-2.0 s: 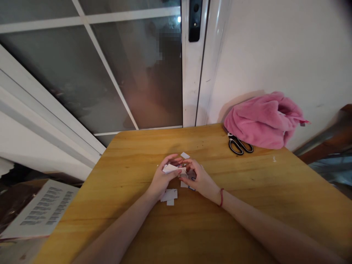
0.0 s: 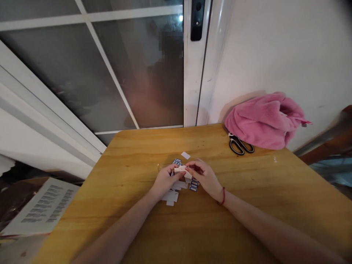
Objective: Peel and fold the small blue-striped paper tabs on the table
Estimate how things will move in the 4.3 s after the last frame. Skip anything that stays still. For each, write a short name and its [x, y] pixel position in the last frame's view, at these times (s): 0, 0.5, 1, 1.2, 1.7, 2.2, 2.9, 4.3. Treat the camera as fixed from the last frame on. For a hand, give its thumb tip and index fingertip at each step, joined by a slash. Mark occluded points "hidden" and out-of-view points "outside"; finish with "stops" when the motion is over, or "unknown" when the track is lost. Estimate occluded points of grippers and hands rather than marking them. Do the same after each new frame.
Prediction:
pile of blue-striped paper tabs: [180, 180] [179, 183] [179, 183] [179, 183] [179, 183] [179, 183] [180, 181] [187, 175]
left hand: [187, 172]/[184, 173] [180, 165]/[184, 163] [177, 164]/[179, 168] [171, 158]/[174, 155] [173, 162]/[170, 156] [176, 167]/[177, 158] [181, 175]/[179, 165] [194, 191]/[199, 186]
right hand: [187, 168]/[185, 167] [192, 161]/[192, 162] [194, 164]/[192, 161] [194, 163]/[191, 164] [194, 161]/[194, 163] stops

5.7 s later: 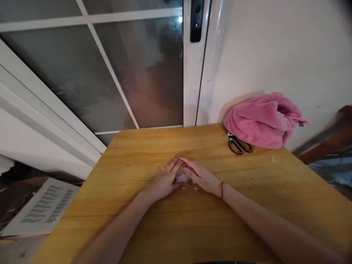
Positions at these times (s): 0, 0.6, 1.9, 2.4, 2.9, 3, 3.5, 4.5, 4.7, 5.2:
pile of blue-striped paper tabs: [182, 177] [188, 183] [185, 178] [185, 177] [183, 176] [183, 176] [184, 180] [188, 187] [188, 188] [187, 190]
left hand: [185, 184]/[184, 159] [191, 179]/[186, 158] [185, 186]/[187, 166] [182, 186]/[186, 164] [181, 174]/[181, 162] [184, 178]/[179, 162] [185, 185]/[181, 171] [192, 194]/[188, 176] [191, 194]/[187, 180] [189, 195]/[189, 184]
right hand: [186, 169]/[181, 156] [191, 166]/[192, 150] [198, 160]/[197, 155] [195, 163]/[193, 157] [193, 164]/[190, 158] [194, 163]/[190, 157] [195, 160]/[192, 157] stops

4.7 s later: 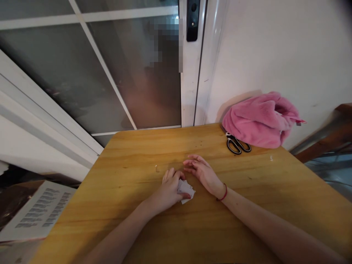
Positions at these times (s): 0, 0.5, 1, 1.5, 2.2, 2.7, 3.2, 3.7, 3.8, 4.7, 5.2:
pile of blue-striped paper tabs: [186, 190] [186, 192] [184, 195] [183, 195] [182, 179] stops
small blue-striped paper tab: hidden hidden hidden hidden hidden [177, 173] [176, 167] [175, 164] stops
left hand: [190, 196]/[186, 182] [187, 196]/[187, 185] [182, 196]/[186, 191] [182, 194]/[188, 194] [185, 189]/[187, 171] [177, 175]/[177, 170] [174, 167]/[173, 165] [173, 164]/[175, 161] stops
right hand: [193, 161]/[192, 157] [193, 162]/[192, 158] [193, 162]/[191, 158] [193, 163]/[192, 158] [196, 160]/[195, 155] [184, 178]/[181, 171] [187, 169]/[187, 170] [189, 159]/[190, 162] [186, 161]/[188, 164] [185, 164]/[182, 164] [183, 172]/[184, 170]

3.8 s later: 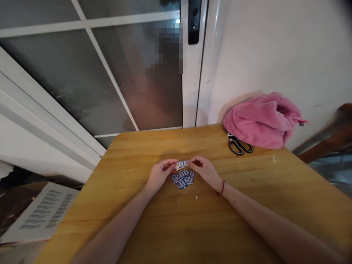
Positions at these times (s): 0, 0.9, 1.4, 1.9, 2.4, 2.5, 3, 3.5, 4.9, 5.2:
left hand: [177, 165]/[179, 162] [177, 165]/[178, 160] [177, 166]/[178, 161] [180, 169]/[184, 165] [182, 170]/[184, 165] [179, 168]/[181, 162] [176, 166]/[177, 161] [178, 168]/[179, 164] [179, 169]/[181, 165] [180, 170]/[184, 166]
right hand: [189, 162]/[190, 165] [187, 165]/[185, 165] [185, 173]/[186, 171] [185, 168]/[188, 164] [185, 167]/[188, 164] [186, 165]/[186, 165] [192, 180]/[189, 172] [191, 179]/[193, 175] [192, 174]/[195, 171] [184, 170]/[189, 169]

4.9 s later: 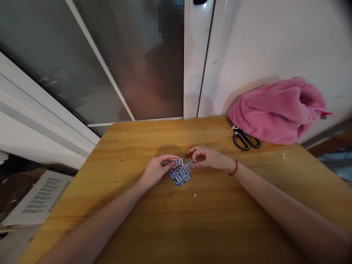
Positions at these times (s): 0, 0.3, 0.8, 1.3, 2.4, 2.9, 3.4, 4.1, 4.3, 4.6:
right hand: [191, 169]/[195, 166] [183, 165]/[189, 164] [187, 170]/[185, 156] [190, 176]/[192, 169] [184, 161]/[185, 157] [186, 158]/[185, 157] [184, 160]/[184, 158] stops

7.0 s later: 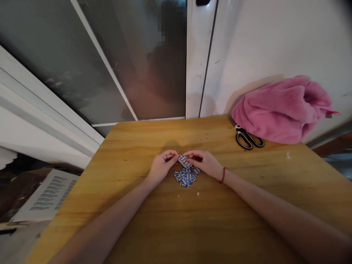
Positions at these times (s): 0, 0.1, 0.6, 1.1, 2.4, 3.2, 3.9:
small blue-striped paper tab: [183, 159] [182, 159] [179, 156] [181, 160] [177, 167] stops
left hand: [180, 156]/[179, 158] [179, 155]/[178, 157] [175, 152]/[175, 153] [178, 155]/[177, 156] [174, 159]/[179, 160] [183, 170]/[183, 165] [182, 159]/[179, 157]
right hand: [186, 160]/[182, 157] [186, 160]/[183, 157] [190, 154]/[186, 151] [190, 154]/[187, 149] [189, 155]/[189, 153] stops

